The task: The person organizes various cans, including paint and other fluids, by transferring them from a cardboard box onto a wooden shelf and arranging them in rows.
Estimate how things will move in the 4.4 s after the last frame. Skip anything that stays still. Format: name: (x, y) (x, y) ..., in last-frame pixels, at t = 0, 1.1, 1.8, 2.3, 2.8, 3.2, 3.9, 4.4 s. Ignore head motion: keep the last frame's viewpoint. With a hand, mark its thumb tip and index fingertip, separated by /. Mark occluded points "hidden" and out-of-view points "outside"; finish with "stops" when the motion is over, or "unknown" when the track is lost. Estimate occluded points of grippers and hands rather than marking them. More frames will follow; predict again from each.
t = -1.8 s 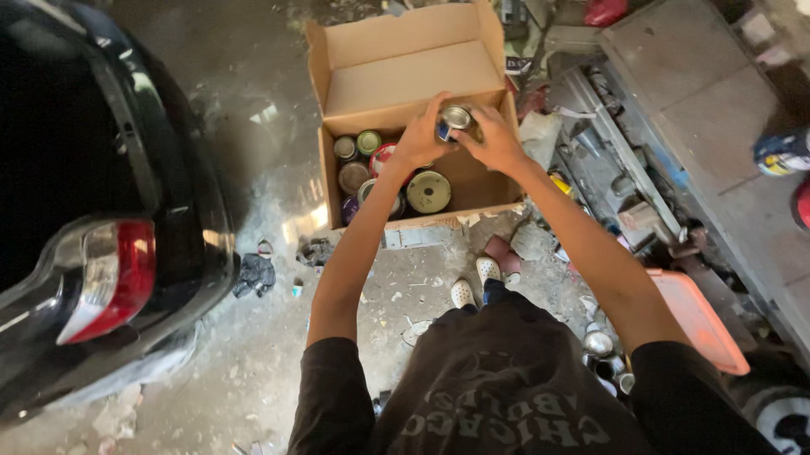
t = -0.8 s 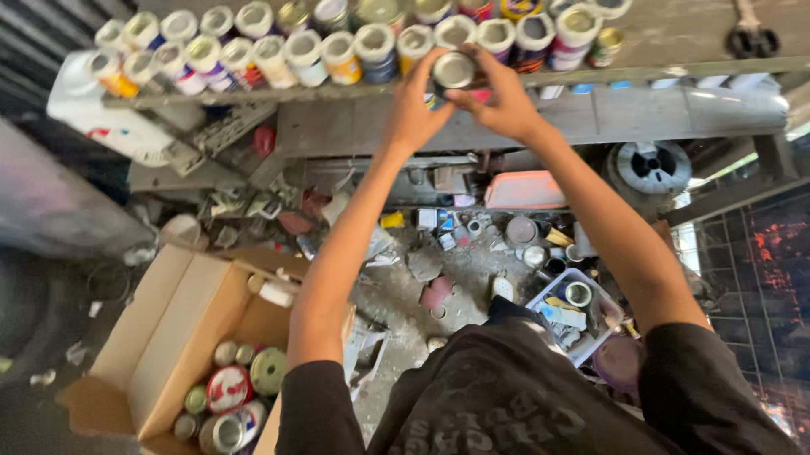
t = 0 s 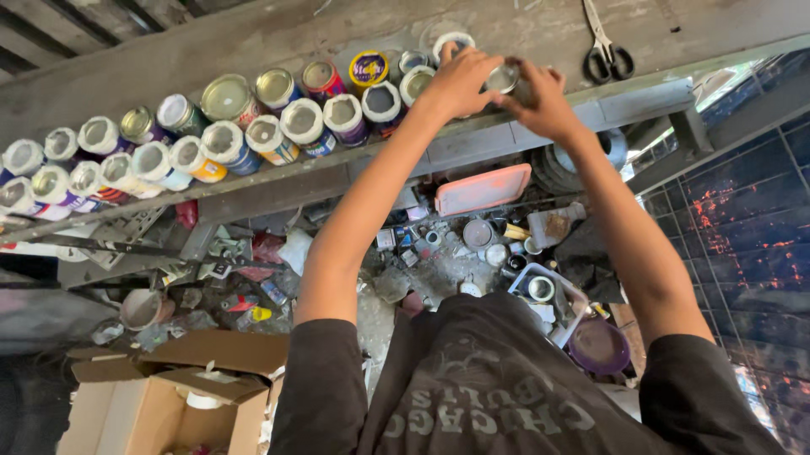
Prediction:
small blue can with silver lid: (501, 80) (491, 92) (503, 114) stops
left hand: (499, 98)/(499, 59) (452, 100)/(479, 74) (458, 55)/(462, 31) (458, 62)/(460, 39) (371, 96)/(352, 66) (189, 378)/(161, 369) outside outside
right hand: (495, 104)/(509, 62) (488, 109)/(498, 68) (487, 123)/(500, 64) (501, 130)/(507, 58) (371, 82)/(364, 61) (199, 346)/(187, 333) outside outside

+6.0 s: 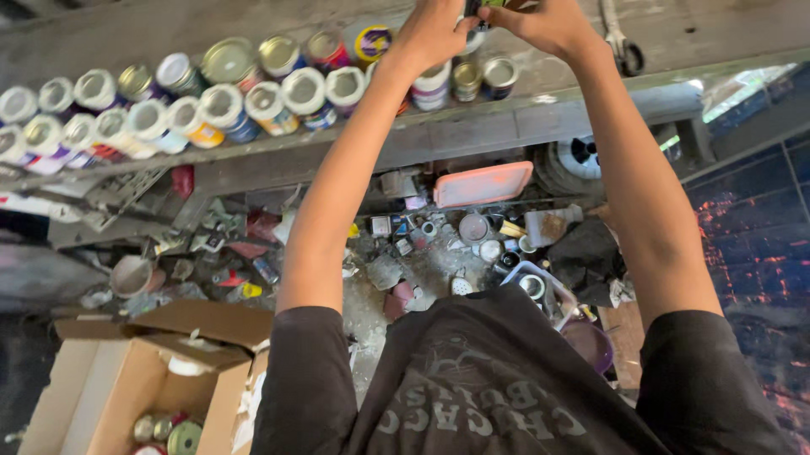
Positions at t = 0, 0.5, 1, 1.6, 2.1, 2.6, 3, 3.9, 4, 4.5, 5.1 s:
small green can: (491, 5) (529, 6) (522, 20) (538, 30) (541, 40) (544, 39) (545, 40) hidden hidden hidden hidden
black-handled scissors: (620, 42) (620, 42) (620, 42) (620, 42) (620, 42) (620, 42) (620, 42) (620, 42) (629, 68) (629, 39) (328, 82)
left hand: (484, 24)/outside (513, 33)/outside (521, 47)/outside (526, 43)/outside (533, 47)/(568, 1) (531, 52)/(567, 7) (529, 58)/(559, 18) (549, 68)/(562, 42) (565, 60)/(578, 32) (641, 33)/outside unknown
right hand: (485, 18)/(489, 2) (526, 33)/outside (522, 46)/outside (534, 55)/(552, 6) (537, 60)/(554, 14) (538, 60)/(550, 23) (537, 63)/(544, 47) (612, 72)/(656, 47) (619, 80)/(648, 60) (633, 42)/(657, 11) (302, 118)/(305, 107)

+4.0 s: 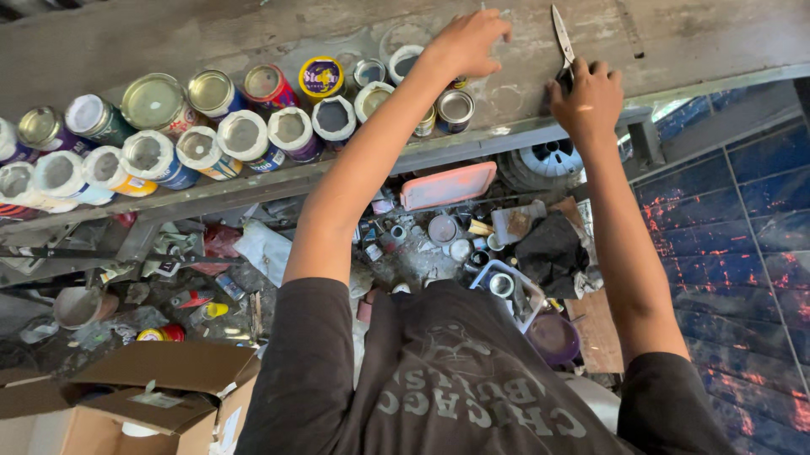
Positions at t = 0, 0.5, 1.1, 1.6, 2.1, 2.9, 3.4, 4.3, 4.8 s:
black-handled scissors: (567, 61) (567, 43) (207, 163) outside outside (160, 450) (200, 433) stops
white tape roll: (145, 420) (145, 420) (145, 420) (145, 420) (145, 420) (145, 420) (129, 454) (77, 448) (132, 432)
left hand: (495, 68)/(504, 39) (562, 46)/outside unknown
right hand: (550, 87)/(577, 65) (553, 58)/(574, 25) (197, 171)/(198, 158) outside outside outside outside outside (137, 437)/(139, 435)

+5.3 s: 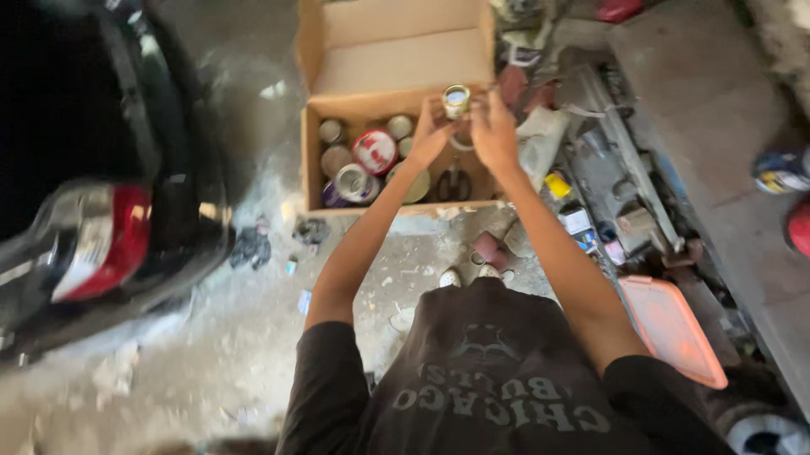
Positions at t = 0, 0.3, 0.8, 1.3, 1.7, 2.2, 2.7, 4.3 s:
small can with gold lid: (456, 101) (576, 77) outside outside outside outside outside hidden
left hand: (463, 122)/(451, 98) (568, 112)/(557, 71) outside outside outside outside outside (587, 142)/(567, 115)
right hand: (471, 107)/(476, 98) (570, 95)/(593, 76) outside outside outside outside outside (780, 192)/outside

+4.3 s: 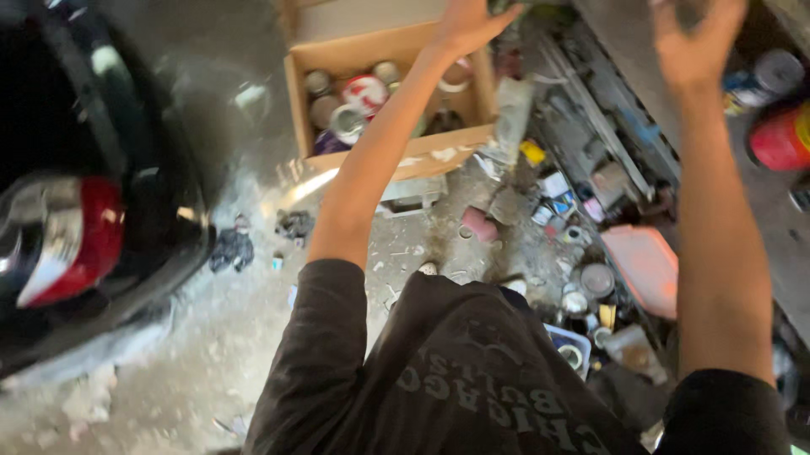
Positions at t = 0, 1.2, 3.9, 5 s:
small dark can with metal lid: (318, 83) hidden outside outside
left hand: (513, 17)/outside (286, 101)/(265, 56) outside outside
right hand: (665, 15)/outside (293, 84)/(300, 61) outside outside

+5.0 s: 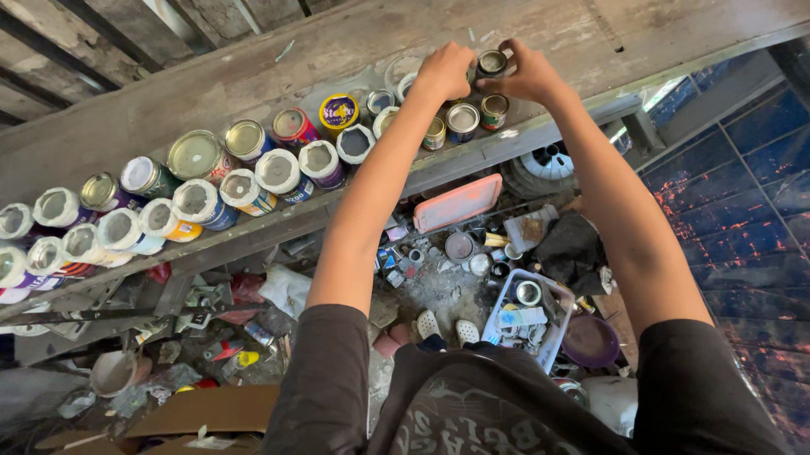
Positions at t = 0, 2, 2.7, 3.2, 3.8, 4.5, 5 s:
left hand: (460, 85)/(472, 66) (290, 193)/(246, 171) outside outside outside outside outside
right hand: (483, 89)/(504, 52) (283, 219)/(253, 191) outside outside outside outside outside

